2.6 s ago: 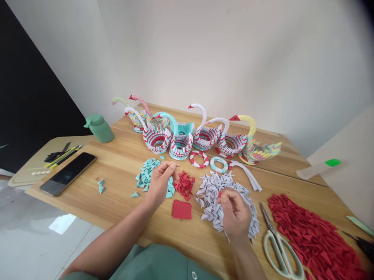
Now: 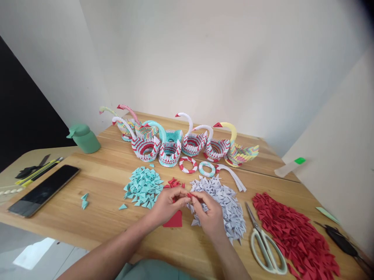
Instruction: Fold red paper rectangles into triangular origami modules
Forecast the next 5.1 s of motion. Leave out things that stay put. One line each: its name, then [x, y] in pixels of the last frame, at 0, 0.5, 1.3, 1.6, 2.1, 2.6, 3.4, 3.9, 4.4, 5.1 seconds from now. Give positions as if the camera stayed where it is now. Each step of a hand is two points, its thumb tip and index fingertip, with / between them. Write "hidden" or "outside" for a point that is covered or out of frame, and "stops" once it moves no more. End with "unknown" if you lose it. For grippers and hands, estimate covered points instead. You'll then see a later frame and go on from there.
left hand: [191, 199]/[191, 200] [185, 201]/[187, 204] [191, 195]/[187, 202] [192, 197]/[188, 193] [188, 194]/[186, 191] [189, 195]/[186, 193] [190, 195]/[187, 196] [191, 200]/[192, 195] [186, 199]/[192, 192] [184, 200]/[192, 188]

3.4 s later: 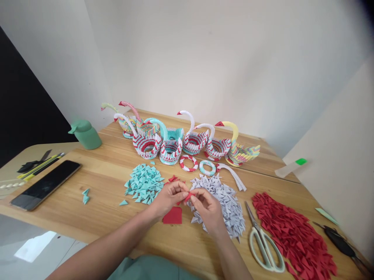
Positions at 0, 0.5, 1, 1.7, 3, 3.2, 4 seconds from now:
left hand: [191, 193]/[188, 193] [191, 197]/[192, 192] [186, 197]/[193, 190] [184, 198]/[193, 186] [187, 195]/[193, 183] [186, 197]/[193, 184] [187, 199]/[198, 190]

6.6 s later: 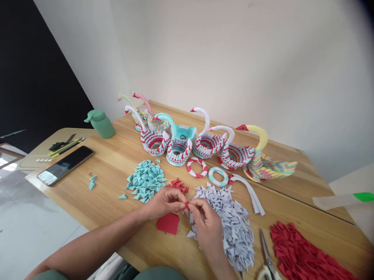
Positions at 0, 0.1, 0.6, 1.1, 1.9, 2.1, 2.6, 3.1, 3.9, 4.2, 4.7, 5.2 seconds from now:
small folded red paper module: [187, 205] [186, 206] [188, 213] [186, 205] [188, 206] [188, 207] [189, 209] [188, 208] [188, 209] [184, 207] [182, 200] [181, 197]
left hand: [187, 206]/[186, 206] [187, 207]/[185, 208] [189, 220]/[188, 215] [186, 211]/[186, 207] [185, 209]/[194, 201] [187, 210]/[190, 209] [186, 208]/[186, 213] [188, 208]/[187, 212] [187, 207]/[186, 214] [184, 204]/[184, 209] [182, 199]/[181, 199] [181, 196]/[181, 197]
right hand: [190, 203]/[187, 208] [191, 204]/[187, 209] [192, 214]/[190, 214] [190, 207]/[189, 207] [192, 210]/[188, 209] [193, 209]/[189, 210] [192, 211]/[189, 211] [193, 211]/[190, 213] [194, 214]/[190, 217] [189, 215]/[184, 210] [229, 251]/[220, 235] outside/[270, 270]

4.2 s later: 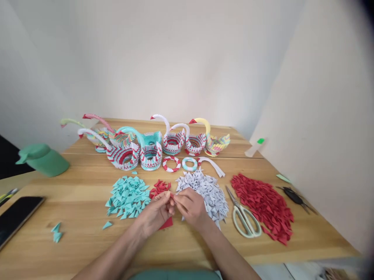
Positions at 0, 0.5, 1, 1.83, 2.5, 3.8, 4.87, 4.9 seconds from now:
small folded red paper module: [172, 196] [168, 192] [166, 190] [170, 193] [170, 193] [170, 191] [168, 188] [168, 188]
white-handled scissors: [241, 212] [241, 212] [238, 211] [197, 224] [199, 224] [195, 222] stops
left hand: [171, 194]/[173, 198] [168, 191]/[167, 192] [166, 188]/[167, 191] [168, 190]/[170, 193] [168, 191]/[170, 194] [168, 189]/[171, 192] [166, 187]/[167, 190] [165, 187]/[166, 190]
right hand: [178, 200]/[172, 199] [210, 206]/[202, 200] [243, 217]/[240, 209] [204, 231]/[195, 219] [205, 230]/[196, 218] [203, 228]/[194, 217] stops

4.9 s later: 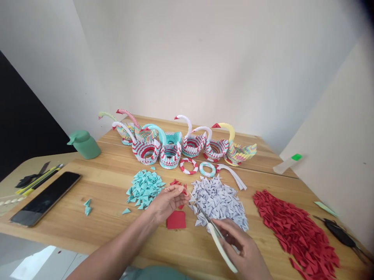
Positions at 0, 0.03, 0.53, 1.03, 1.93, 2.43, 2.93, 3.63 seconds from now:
white-handled scissors: [213, 229] [213, 229] [210, 229] [202, 222] stops
right hand: [217, 235]/[209, 223] [218, 236]/[209, 223] [214, 235]/[207, 225] [212, 233]/[202, 217] [210, 232]/[203, 220] [211, 229]/[202, 219] [211, 230]/[202, 219] [208, 229]/[201, 219]

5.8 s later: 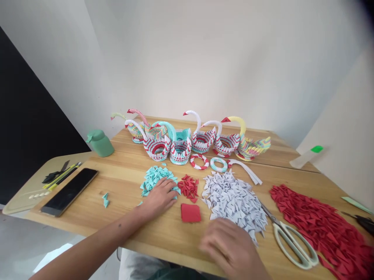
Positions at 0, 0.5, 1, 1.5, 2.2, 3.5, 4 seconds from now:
flat red paper rectangle: [191, 212] [190, 212] [190, 212] [190, 212] [206, 204] [208, 189] [211, 191]
left hand: [176, 198]/[178, 195] [176, 198]/[181, 193] [174, 187]/[179, 181] [168, 188]/[173, 185] [199, 180]/[203, 174] [207, 195]/[207, 185] [211, 196]/[209, 198]

